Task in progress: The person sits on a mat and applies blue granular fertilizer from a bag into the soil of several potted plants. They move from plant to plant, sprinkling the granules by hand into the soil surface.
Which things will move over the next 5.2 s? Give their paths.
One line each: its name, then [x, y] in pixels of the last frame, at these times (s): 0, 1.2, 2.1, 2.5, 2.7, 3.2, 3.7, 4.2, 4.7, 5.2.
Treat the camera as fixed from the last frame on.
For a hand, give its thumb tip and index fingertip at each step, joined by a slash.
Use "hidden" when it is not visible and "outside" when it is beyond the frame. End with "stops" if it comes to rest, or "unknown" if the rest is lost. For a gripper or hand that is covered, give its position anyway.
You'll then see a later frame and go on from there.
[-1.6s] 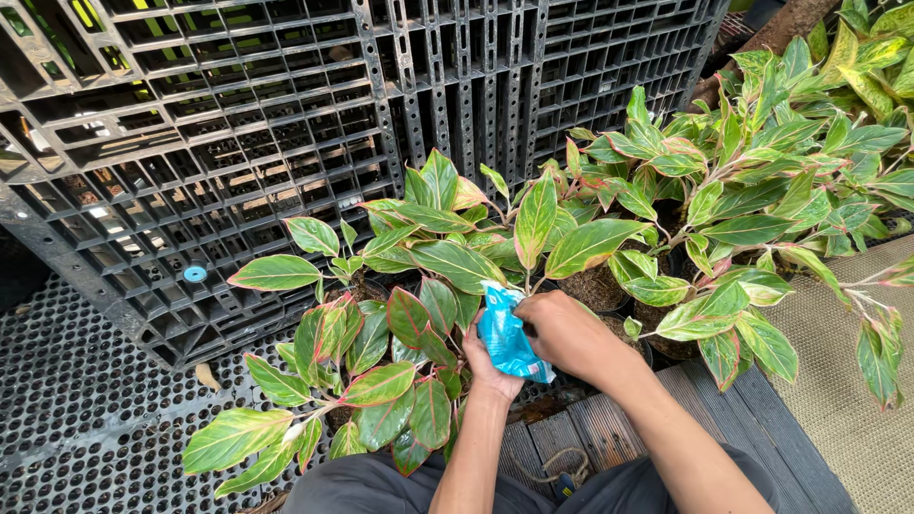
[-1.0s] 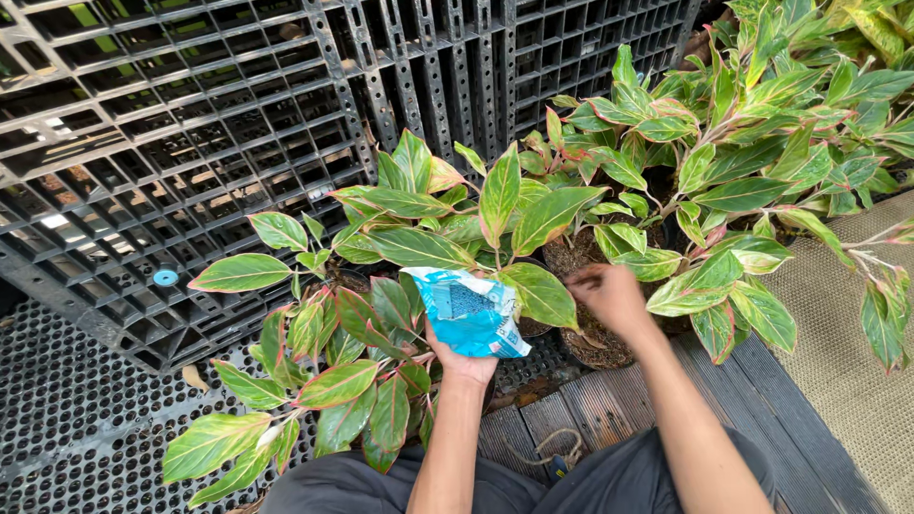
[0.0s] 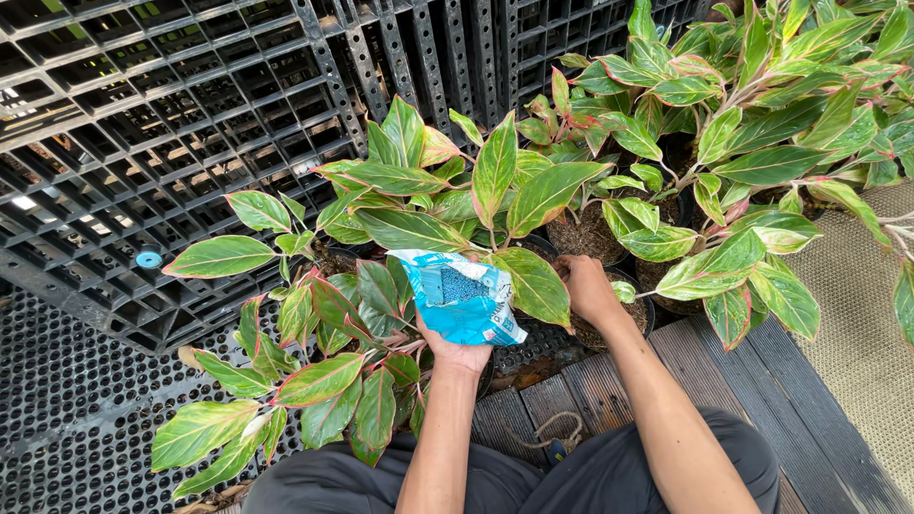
blue and white fertilizer bag: [460, 298] [465, 295] [479, 304] [556, 359] [608, 379] [642, 389] [571, 328] stops
left hand: [424, 283]/[453, 255] [424, 285]/[457, 261] [463, 277]/[515, 257] [570, 313]/[618, 295] [568, 338]/[624, 334] [594, 350]/[638, 355] [528, 321]/[564, 299] [526, 309]/[554, 298] stops
right hand: [551, 277]/[555, 273] [524, 301]/[520, 274] [558, 310]/[550, 297] [642, 345]/[638, 332] [661, 354]/[657, 344] [682, 376]/[689, 371] [668, 368]/[656, 333] [652, 370]/[629, 339] [655, 371]/[627, 331] [649, 365]/[627, 328]

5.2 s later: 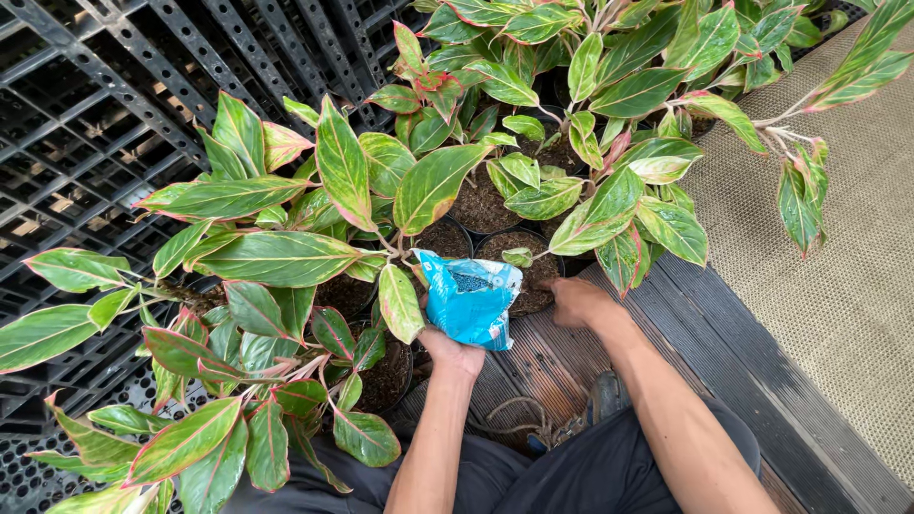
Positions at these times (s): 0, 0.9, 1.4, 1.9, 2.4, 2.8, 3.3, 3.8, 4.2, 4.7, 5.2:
blue and white fertilizer bag: [470, 300] [474, 301] [472, 298] [485, 302] [488, 308] [487, 314] [485, 311] [484, 314] [476, 298] [466, 296] [466, 293]
left hand: [417, 299]/[449, 279] [422, 299]/[453, 279] [420, 298]/[451, 278] [431, 294]/[461, 277] [435, 296]/[462, 287] [438, 296]/[465, 289] [435, 298]/[460, 292] [434, 299]/[460, 294] [419, 300]/[442, 287] [414, 299]/[439, 281] [414, 298]/[439, 278]
right hand: [564, 315]/[539, 282] [554, 325]/[536, 285] [552, 327]/[532, 284] [559, 287]/[557, 277] [529, 316]/[526, 309] [523, 315]/[520, 310] [505, 323]/[510, 311] [503, 325]/[507, 313] [541, 274]/[536, 267] [549, 285]/[551, 273] [547, 291]/[552, 281]

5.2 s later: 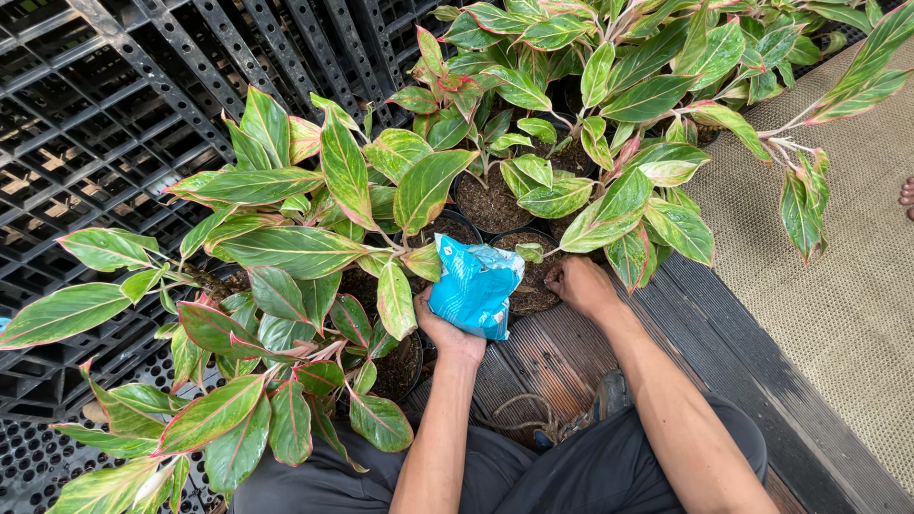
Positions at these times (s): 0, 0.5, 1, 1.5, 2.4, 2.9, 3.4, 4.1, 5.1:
blue and white fertilizer bag: [474, 287] [476, 286] [478, 287] [476, 288] [476, 286] [461, 282] [451, 277] [474, 274] [481, 282]
left hand: [424, 290]/[448, 271] [425, 289]/[450, 272] [426, 288]/[449, 275] [425, 290]/[449, 272] [426, 290]/[450, 271] [411, 292]/[434, 270] [408, 284]/[432, 254] [424, 273]/[447, 256] [429, 281]/[453, 266]
right hand: [552, 288]/[557, 279] [543, 297]/[540, 277] [551, 286]/[541, 274] [558, 291]/[538, 282] [543, 293]/[536, 282] [551, 300]/[554, 296] [545, 312]/[537, 300] [518, 222]/[505, 207] [520, 233]/[497, 222]

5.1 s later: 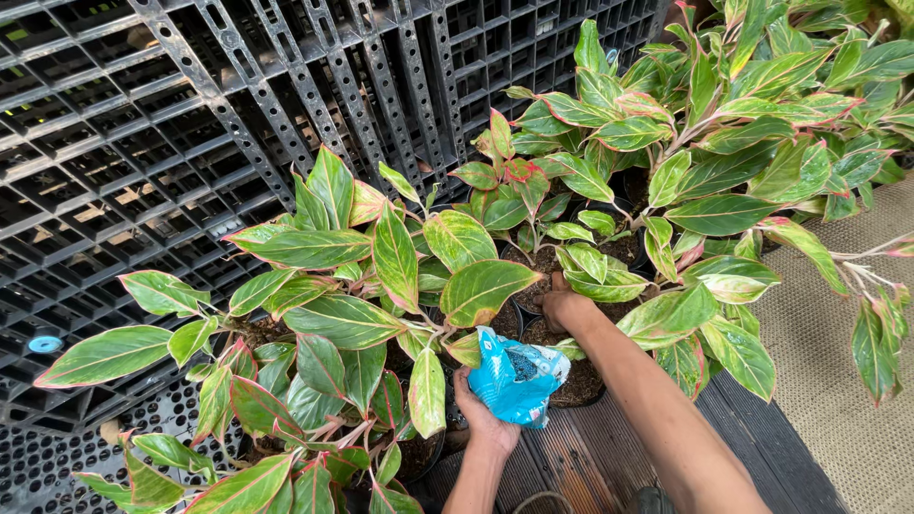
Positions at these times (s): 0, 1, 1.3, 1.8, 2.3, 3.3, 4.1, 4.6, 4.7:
blue and white fertilizer bag: [516, 378] [518, 380] [520, 385] [518, 393] [514, 399] [517, 384] stops
right hand: [561, 321]/[537, 304] [550, 305]/[536, 290] [570, 342]/[555, 317] [563, 404]/[555, 396] [556, 406]/[547, 399] [564, 340]/[558, 335] [550, 293]/[542, 275] [545, 296]/[537, 265] [547, 295]/[539, 268]

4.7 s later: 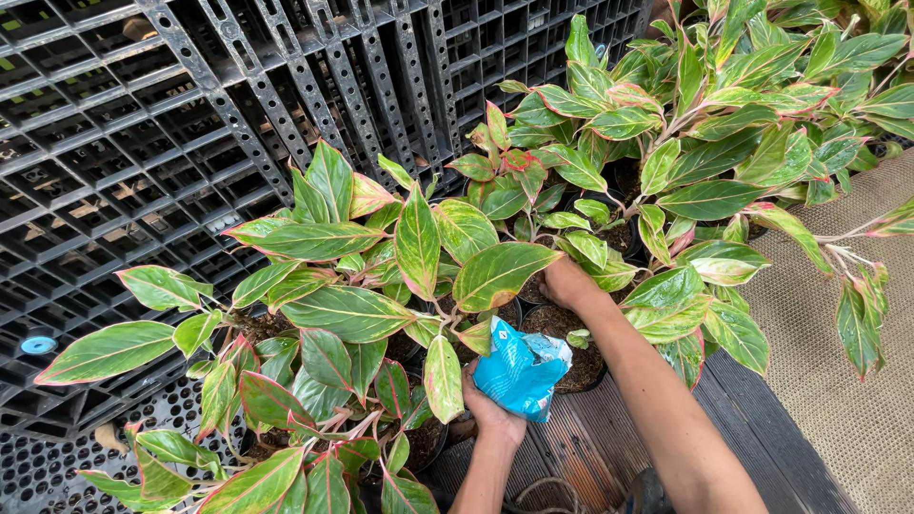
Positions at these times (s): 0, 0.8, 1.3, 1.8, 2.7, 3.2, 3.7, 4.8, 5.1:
blue and white fertilizer bag: [521, 370] [520, 369] [521, 369] [523, 371] [523, 368] [538, 378] [549, 419] [662, 393] [646, 371]
left hand: [469, 364]/[496, 349] [467, 365]/[492, 351] [466, 368]/[493, 351] [468, 369]/[492, 354] [471, 365]/[495, 351] [487, 368]/[511, 358] [496, 418]/[535, 395] [618, 355]/[662, 362] [609, 329]/[653, 335]
right hand: [546, 286]/[537, 259] [545, 286]/[530, 266] [542, 289]/[527, 265] [535, 283]/[523, 260] [535, 285]/[521, 272] [640, 318]/[618, 297] [700, 411]/[687, 390] [692, 429]/[684, 419] [657, 402]/[649, 388]

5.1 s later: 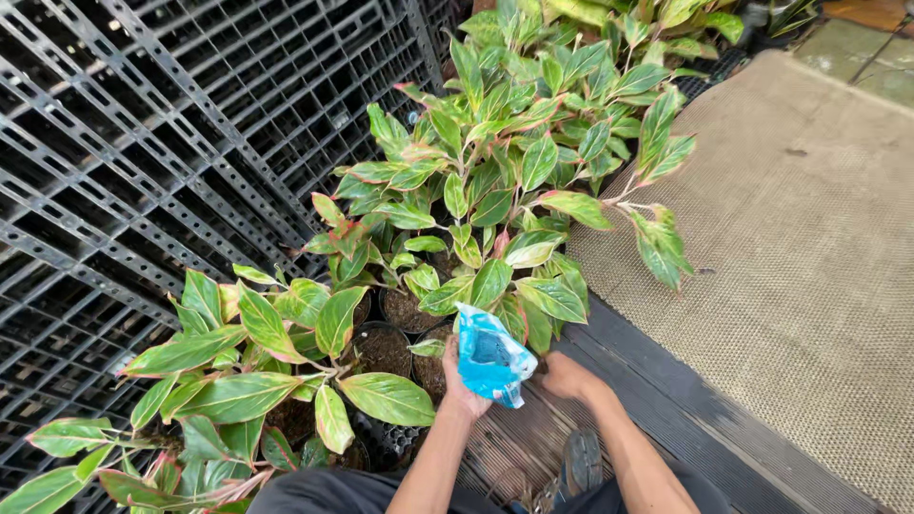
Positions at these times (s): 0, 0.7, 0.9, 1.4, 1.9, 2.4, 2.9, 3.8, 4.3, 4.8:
blue and white fertilizer bag: [493, 357] [443, 358] [437, 360] [433, 363] [432, 366] [434, 367] [432, 362] [458, 363] [465, 367] [468, 369]
left hand: [452, 334]/[489, 326] [438, 333]/[466, 312] [435, 332]/[461, 309] [439, 332]/[457, 306] [438, 334]/[456, 311] [448, 334]/[459, 310] [442, 333]/[458, 307] [420, 344]/[457, 319] [438, 346]/[466, 331] [434, 349]/[460, 341]
right hand: [534, 379]/[529, 370] [514, 369]/[522, 325] [512, 366]/[515, 322] [500, 365]/[506, 323] [506, 360]/[507, 325] [507, 359]/[508, 328] [512, 349]/[519, 317] [476, 371]/[474, 359] [485, 379]/[471, 366] [485, 379]/[475, 367]

